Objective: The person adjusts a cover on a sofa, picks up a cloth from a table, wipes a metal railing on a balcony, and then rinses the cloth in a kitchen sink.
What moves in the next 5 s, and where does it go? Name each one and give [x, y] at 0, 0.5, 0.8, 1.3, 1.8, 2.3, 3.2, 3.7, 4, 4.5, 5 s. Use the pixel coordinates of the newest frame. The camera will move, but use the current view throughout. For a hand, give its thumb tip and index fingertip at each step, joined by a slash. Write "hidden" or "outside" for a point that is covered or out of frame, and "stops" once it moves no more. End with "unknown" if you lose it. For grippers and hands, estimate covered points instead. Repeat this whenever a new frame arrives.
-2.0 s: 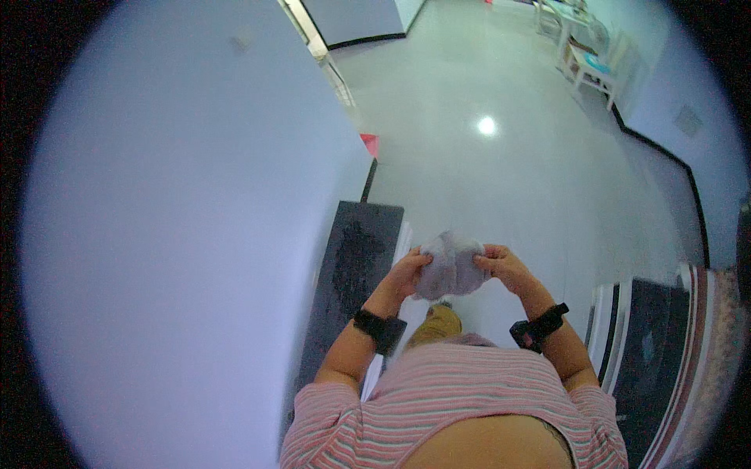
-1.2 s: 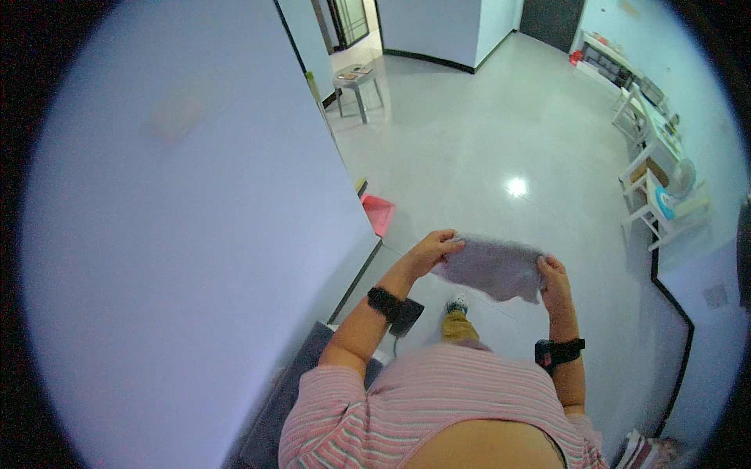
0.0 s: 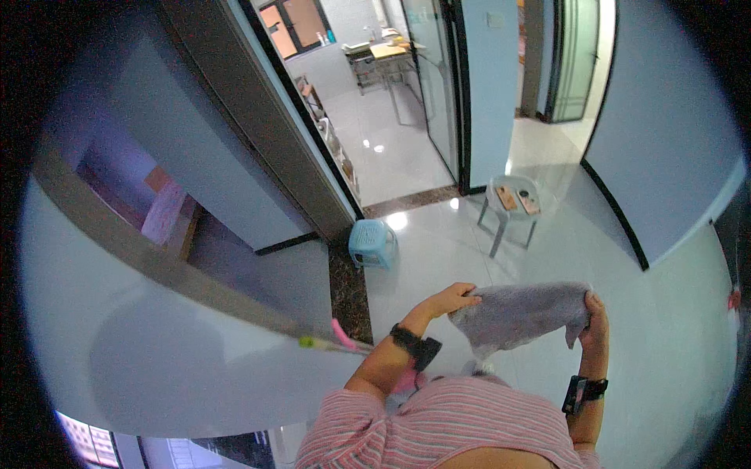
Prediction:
gray cloth: [521, 313] [449, 212] [420, 159] [409, 110] [367, 87] [355, 68] [335, 63] [348, 54] [348, 46] [355, 38] [366, 50]
left hand: [483, 304]/[479, 303] [401, 194]/[409, 203] [385, 147]/[395, 158] [406, 97]/[404, 99] [351, 77]/[355, 77] [333, 62]/[336, 63] [321, 57]/[323, 58] [337, 52]/[337, 53] [340, 43]/[340, 44] [347, 34]/[349, 33] [354, 45]/[355, 47]
right hand: [589, 293]/[580, 289] [488, 177]/[480, 176] [441, 126]/[434, 127] [405, 89]/[402, 91] [378, 66]/[375, 68] [370, 49]/[367, 51] [345, 50]/[345, 51] [353, 40]/[352, 41] [356, 34]/[355, 35] [364, 28]/[363, 29] [373, 39]/[374, 40]

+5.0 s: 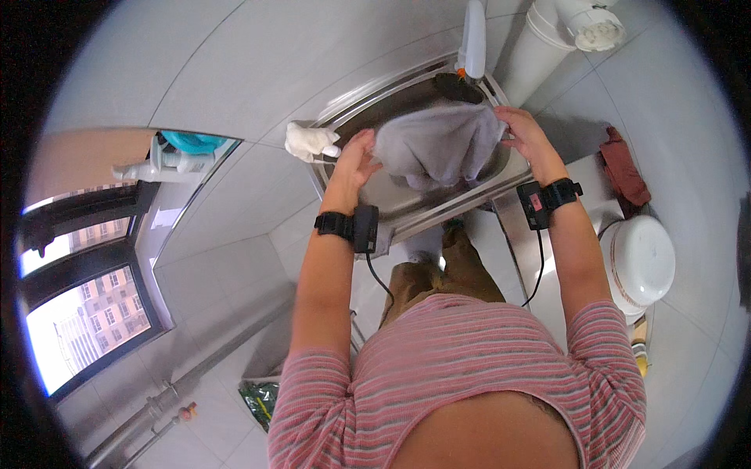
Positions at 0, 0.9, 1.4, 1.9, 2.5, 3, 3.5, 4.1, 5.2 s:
gray cloth: [438, 144] [442, 150] [442, 150] [442, 150] [442, 150] [449, 150] [455, 139] [464, 131] [464, 136]
left hand: [371, 133]/[372, 132] [385, 169]/[393, 170] [398, 172]/[402, 172] [396, 173]/[400, 172] [392, 173]/[397, 174] [400, 172]/[406, 172] [412, 172]/[417, 167] [427, 170]/[430, 164] [435, 176]/[434, 165]
right hand: [497, 111]/[493, 109] [472, 75]/[464, 70] [467, 75]/[466, 75] [463, 76]/[468, 76] [477, 150]/[477, 146] [458, 161]/[461, 160] [487, 139]/[487, 132] [504, 124]/[504, 121] [490, 134]/[487, 129]

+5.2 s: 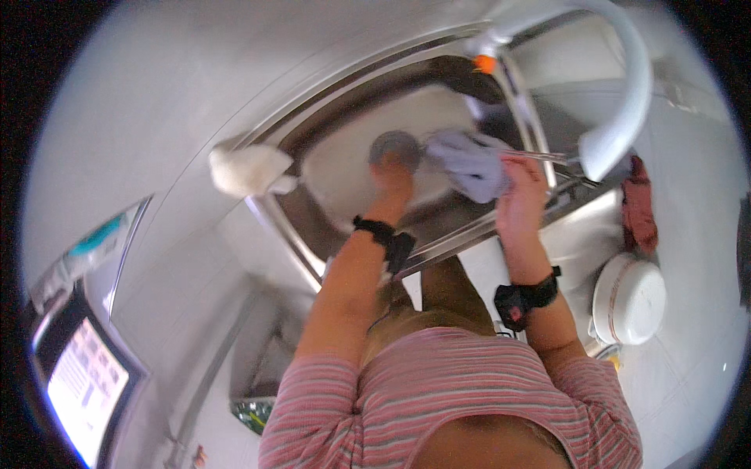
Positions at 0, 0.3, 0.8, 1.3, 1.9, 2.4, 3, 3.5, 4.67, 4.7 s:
gray cloth: [473, 164] [460, 169] [449, 174] [435, 157] [420, 161] [432, 162] [462, 151] [454, 153] [440, 164] [441, 164]
left hand: [406, 174]/[403, 158] [389, 176]/[385, 161] [410, 135]/[425, 141] [444, 153]/[429, 150] [388, 131]/[402, 131] [424, 140]/[423, 138] [468, 162]/[465, 148] [468, 160]/[437, 143] [371, 128]/[385, 138] [372, 128]/[385, 138]
right hand: [509, 165]/[506, 157] [478, 169]/[472, 163] [495, 162]/[483, 141] [451, 150]/[438, 143] [460, 155]/[443, 153] [444, 151]/[440, 149] [488, 137]/[461, 137] [467, 140]/[454, 140] [481, 158]/[481, 141] [482, 158]/[481, 141]

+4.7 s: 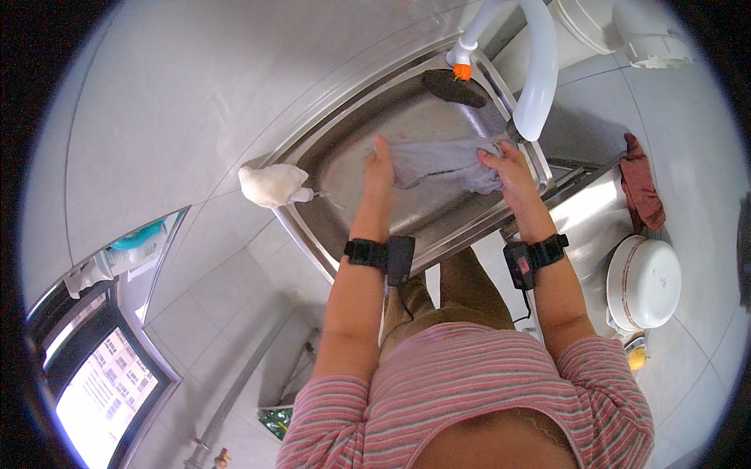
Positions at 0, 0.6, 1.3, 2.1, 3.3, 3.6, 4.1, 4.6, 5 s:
gray cloth: [446, 165] [459, 152] [463, 155] [452, 171] [453, 159] [462, 150] [452, 158] stops
left hand: [382, 139]/[396, 147] [468, 152]/[454, 143] [476, 171]/[459, 155] [445, 147]/[446, 134] [426, 152]/[422, 141] [432, 159]/[427, 140] [400, 146]/[403, 140] [382, 152]/[382, 143] [377, 158]/[376, 151]
right hand: [480, 156]/[479, 141] [468, 141]/[462, 136] [472, 138]/[457, 132] [458, 163]/[446, 149] [468, 155]/[461, 145] [490, 135]/[476, 131] [481, 148]/[479, 139] [501, 147]/[504, 138] [521, 139]/[516, 132]

